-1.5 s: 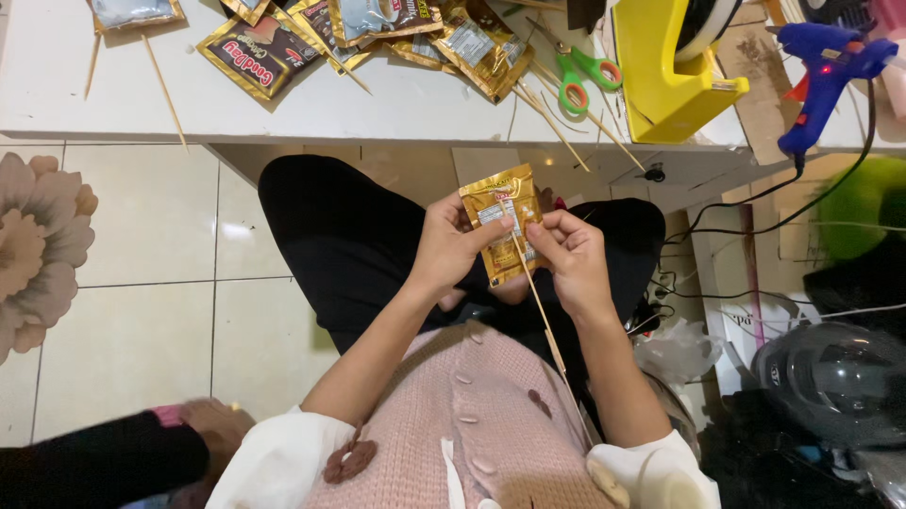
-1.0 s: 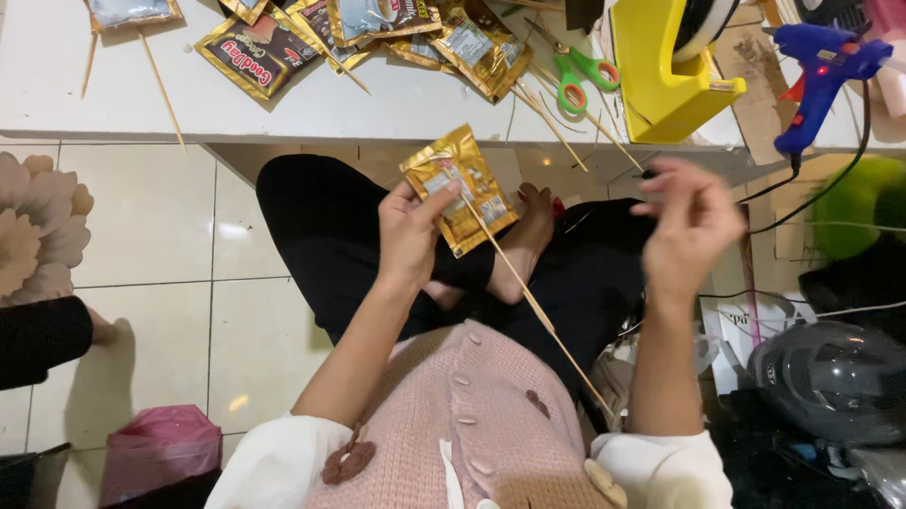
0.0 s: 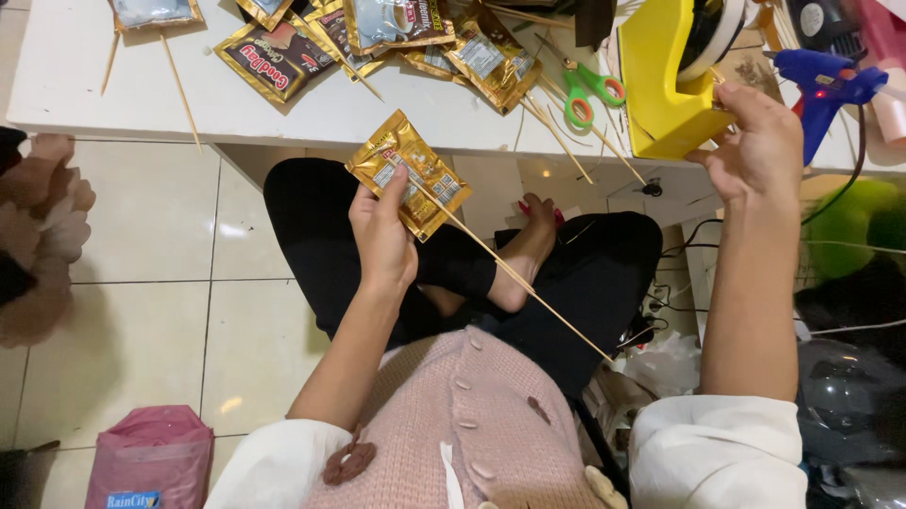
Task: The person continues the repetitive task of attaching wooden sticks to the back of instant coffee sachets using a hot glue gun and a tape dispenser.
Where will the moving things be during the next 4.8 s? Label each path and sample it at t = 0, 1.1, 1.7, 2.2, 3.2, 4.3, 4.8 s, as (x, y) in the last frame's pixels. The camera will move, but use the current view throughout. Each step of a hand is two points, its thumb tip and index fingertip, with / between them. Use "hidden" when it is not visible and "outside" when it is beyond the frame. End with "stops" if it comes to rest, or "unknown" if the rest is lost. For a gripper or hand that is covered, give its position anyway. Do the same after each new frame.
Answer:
gold Coffeemix sachet on a wooden stick: (408, 175) (449, 192) (421, 182) (480, 211) (508, 214) (510, 228) (504, 222)
left hand: (402, 177)/(402, 166) (446, 193)/(444, 187) (417, 182)/(413, 172) (475, 208)/(477, 203) (488, 199)/(505, 204) (496, 214)/(511, 210) (509, 213)/(508, 202)
right hand: (720, 97)/(726, 99) (716, 125)/(712, 136) (766, 190)/(769, 190) (691, 258)/(698, 263) (562, 228)/(552, 222) (517, 213)/(515, 187) (511, 211)/(540, 181)

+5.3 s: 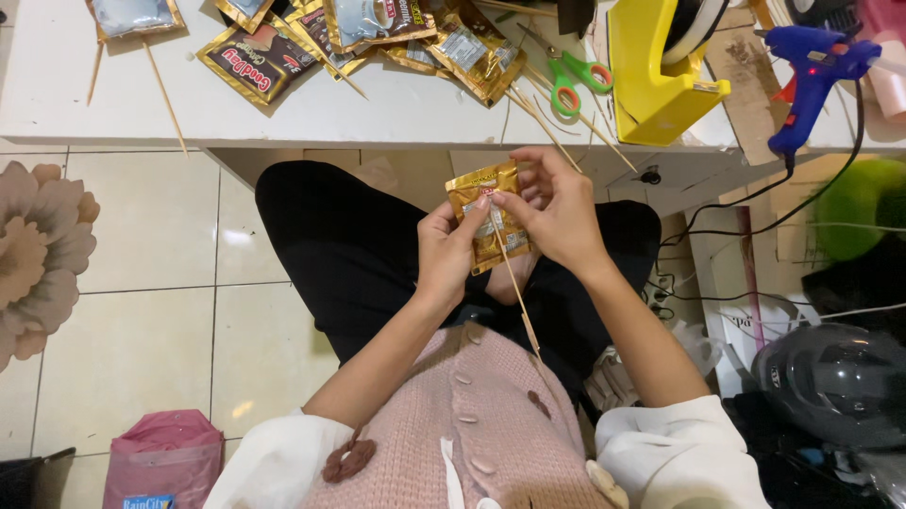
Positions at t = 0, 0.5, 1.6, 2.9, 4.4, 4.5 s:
gold Coffeemix sachet on a wooden stick: (490, 215) (488, 217) (488, 219) (452, 197) (420, 145) (426, 142)
left hand: (492, 206)/(494, 201) (489, 206)/(493, 204) (489, 207)/(493, 206) (452, 182)/(447, 180) (422, 180)/(419, 158) (450, 192)/(429, 156)
right hand: (498, 206)/(514, 162) (494, 216)/(524, 161) (504, 221)/(528, 169) (598, 222)/(614, 203) (698, 114)/(699, 134) (697, 112)/(694, 128)

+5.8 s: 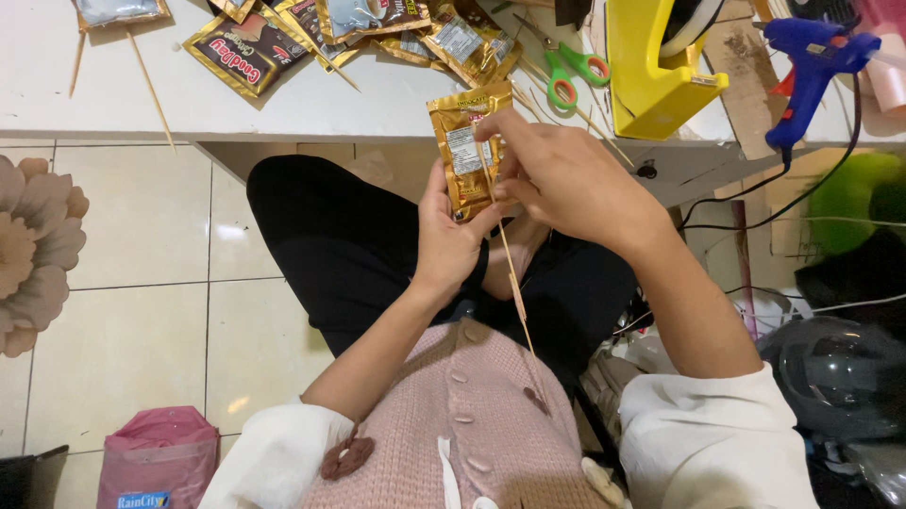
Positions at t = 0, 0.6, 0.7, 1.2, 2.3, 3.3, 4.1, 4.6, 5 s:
gold Coffeemix sachet on a wooden stick: (473, 148) (473, 154) (474, 157) (464, 148) (452, 156) (486, 169) (503, 158) (505, 168) (496, 171)
left hand: (511, 213)/(475, 155) (511, 213)/(474, 158) (514, 209)/(482, 164) (471, 187)/(465, 163) (473, 187)/(448, 164) (432, 179)/(489, 163) (491, 204)/(457, 145) (492, 216)/(478, 167) (476, 196)/(466, 172)
right hand: (505, 197)/(487, 144) (490, 196)/(491, 143) (508, 184)/(507, 138) (480, 164)/(519, 134) (506, 302)/(490, 285) (536, 309)/(529, 299) (535, 310)/(531, 296) (532, 316)/(528, 302) (530, 316)/(526, 300)

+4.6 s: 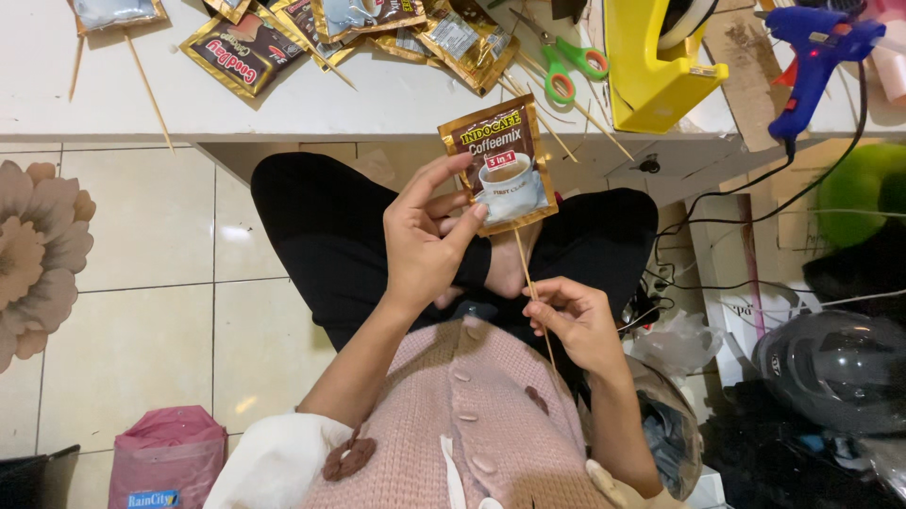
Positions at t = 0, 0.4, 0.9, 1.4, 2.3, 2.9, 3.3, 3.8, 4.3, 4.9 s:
gold Coffeemix sachet on a wooden stick: (498, 164) (490, 168) (483, 165) (461, 170) (394, 140) (436, 107) outside outside outside outside
gold Indocafe Coffeemix sachet: (231, 7) (231, 7) (231, 7) (231, 7) (231, 7) (231, 7) (231, 7) (231, 7) (231, 7) outside
brown Good Day sachet: (243, 52) (243, 52) (243, 52) (243, 52) (243, 52) (243, 52) (243, 52) (243, 52) (243, 52) (232, 33)
left hand: (485, 213)/(470, 164) (468, 192)/(458, 169) (475, 201)/(448, 162) (492, 212)/(455, 164) (429, 176)/(384, 143) (462, 195)/(419, 134) (421, 198)/(437, 183) (194, 176)/(229, 171) (41, 148)/(52, 121) (185, 172)/(168, 120)
right hand: (529, 313)/(525, 299) (527, 313)/(523, 297) (523, 312)/(519, 297) (515, 314)/(512, 300) (521, 318)/(508, 305) (507, 309)/(499, 304) (442, 240)/(436, 229) (189, 104)/(190, 105) (163, 91)/(158, 66) (155, 13)/outside

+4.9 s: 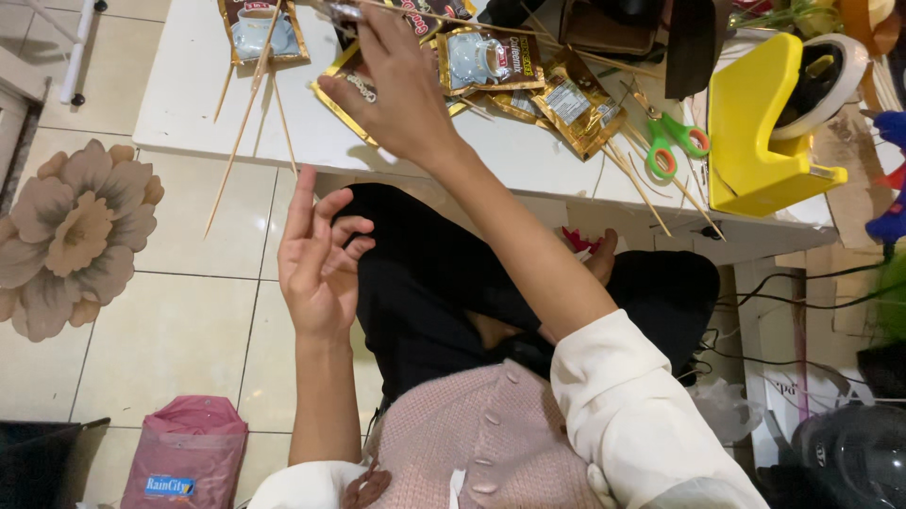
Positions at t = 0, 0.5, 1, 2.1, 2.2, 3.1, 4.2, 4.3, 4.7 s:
gold Indocafe Coffeemix sachet: (344, 13) (501, 48) (549, 43) (638, 236) (618, 265) (579, 357) (647, 427) (654, 417) (625, 391)
brown Good Day sachet: (360, 91) (374, 144) stops
long wooden skewer: (474, 24) (523, 48) (529, 62) (503, 144) stops
left hand: (330, 237)/(312, 180) (430, 218)/(419, 183) (544, 136)/(547, 114) (607, 215)/(595, 180) (601, 256)/(600, 243) (560, 326)/(555, 313) (634, 449)/(651, 409) (635, 433)/(652, 390) (616, 391)/(621, 371)
right hand: (323, 88)/(352, 28) (541, 55)/(559, 35) (566, 67)/(583, 76) (670, 256)/(698, 267) (643, 282)/(674, 293) (614, 351)/(605, 364) (702, 436)/(687, 439) (707, 423)/(694, 427) (622, 421)/(648, 391)

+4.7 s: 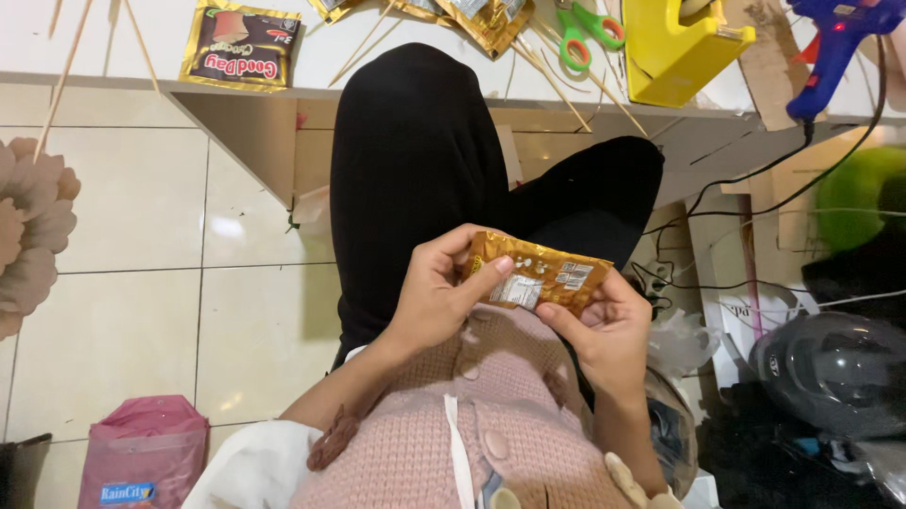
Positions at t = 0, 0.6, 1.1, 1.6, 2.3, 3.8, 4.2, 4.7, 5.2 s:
gold Indocafe Coffeemix sachet: (535, 277) (539, 271) (522, 263) (511, 280) (518, 275) (515, 281) (479, 265) stops
green-handled scissors: (582, 27) (582, 27) (582, 27) (582, 27) (582, 27) (582, 27) (582, 27) (570, 30) (600, 53)
left hand: (518, 270)/(522, 248) (489, 247)/(509, 247) (491, 261)/(500, 204) (485, 248)/(494, 206) (500, 284)/(511, 239) (515, 304)/(522, 233) (484, 280)/(495, 255) (492, 298)/(490, 248) (490, 281)/(495, 267)
right hand: (536, 311)/(561, 276) (565, 295)/(575, 272) (558, 303)/(543, 307) (516, 330)/(528, 293) (511, 324)/(535, 262) (524, 301)/(537, 318) (592, 172)/(578, 178) (575, 59)/(581, 7) (591, 88)/(622, 37)

